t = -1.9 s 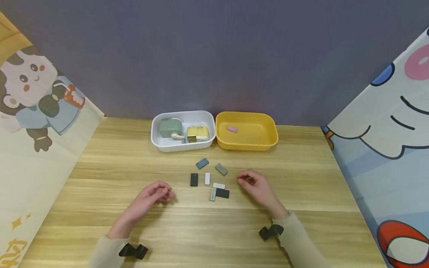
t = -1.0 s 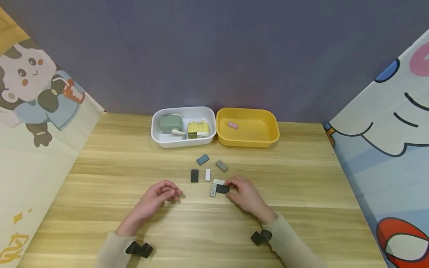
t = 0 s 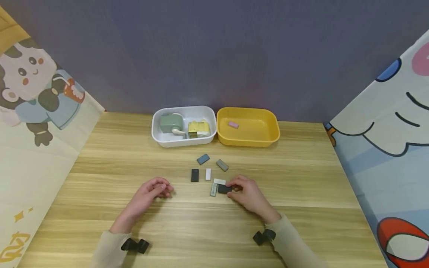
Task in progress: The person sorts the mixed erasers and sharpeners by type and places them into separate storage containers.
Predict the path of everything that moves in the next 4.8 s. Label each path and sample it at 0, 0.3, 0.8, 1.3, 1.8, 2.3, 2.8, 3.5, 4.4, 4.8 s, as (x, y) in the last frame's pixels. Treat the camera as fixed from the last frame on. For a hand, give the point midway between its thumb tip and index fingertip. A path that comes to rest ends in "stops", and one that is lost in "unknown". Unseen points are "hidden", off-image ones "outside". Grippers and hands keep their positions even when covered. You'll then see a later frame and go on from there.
black eraser: (225, 190) (228, 185) (234, 176) (239, 169) (242, 160) (242, 154) (242, 145) (242, 134) (244, 118) (248, 114)
left hand: (168, 186) (163, 183) (156, 181) (154, 181) (164, 183) (170, 184) (173, 185) stops
right hand: (228, 192) (232, 188) (238, 180) (243, 172) (248, 163) (248, 157) (247, 147) (247, 135) (250, 118) (253, 114)

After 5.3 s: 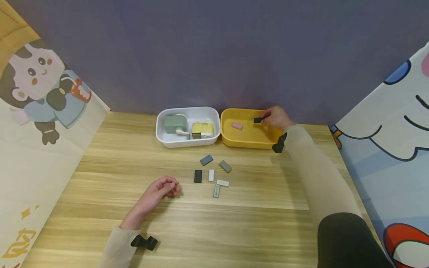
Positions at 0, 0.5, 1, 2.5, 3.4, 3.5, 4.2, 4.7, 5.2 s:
black eraser: (259, 120) (264, 125) (266, 128) stops
left hand: (177, 185) (177, 185) (176, 185) (129, 174) (134, 173) (136, 174) (162, 181) (166, 182) (169, 184)
right hand: (264, 120) (269, 123) (269, 122) (274, 143) (252, 175) (247, 177) (228, 185) (228, 185) (232, 181)

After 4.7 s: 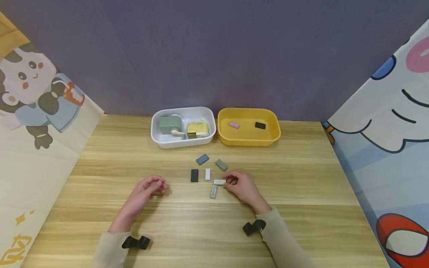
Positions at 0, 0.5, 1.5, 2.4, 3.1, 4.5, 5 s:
white eraser: (220, 182) (222, 179) (248, 146) (237, 125) (235, 122) (246, 126) (246, 126)
left hand: (163, 183) (166, 184) (154, 178) (169, 181) (184, 187) (185, 187) (162, 179)
right hand: (225, 183) (228, 179) (255, 145) (243, 123) (240, 120) (252, 116) (258, 125)

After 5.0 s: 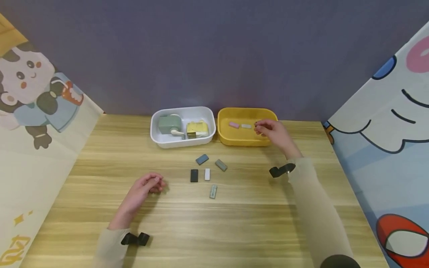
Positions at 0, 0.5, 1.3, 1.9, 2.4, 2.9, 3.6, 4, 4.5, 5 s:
pale green printed eraser: (213, 192) (213, 192) (213, 192) (213, 192) (213, 192) (216, 192) (219, 190) (224, 187) (230, 182) (237, 173)
left hand: (161, 180) (150, 179) (156, 183) (171, 186) (172, 186) (169, 185) (146, 177) (146, 178) (153, 179) (164, 181)
right hand: (258, 125) (247, 151) (230, 181) (216, 192) (214, 194) (216, 192) (220, 191) (225, 188) (232, 183) (240, 173)

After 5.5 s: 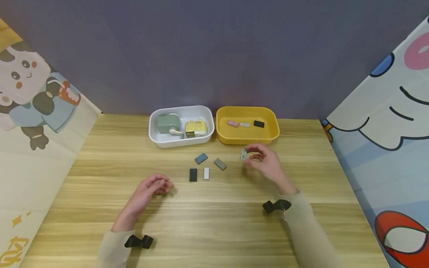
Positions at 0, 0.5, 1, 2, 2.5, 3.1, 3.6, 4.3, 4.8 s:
pale green printed eraser: (243, 155) (244, 140) (244, 129) (237, 113) (235, 112) (241, 116) (247, 121) stops
left hand: (167, 181) (170, 182) (168, 182) (147, 178) (148, 179) (150, 179) (150, 179) (153, 179) (170, 183)
right hand: (247, 154) (247, 140) (247, 127) (239, 110) (235, 109) (243, 115) (252, 117) (259, 114) (260, 117)

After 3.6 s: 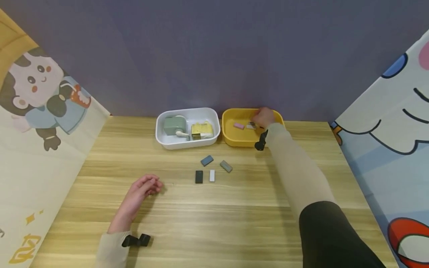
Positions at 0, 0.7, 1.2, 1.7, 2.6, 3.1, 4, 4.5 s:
left hand: (156, 180) (159, 180) (175, 184) (183, 187) (176, 185) (167, 181) (160, 181) (160, 181)
right hand: (258, 119) (265, 116) (266, 119) (266, 135) (246, 162) (237, 166) (228, 168) (225, 169)

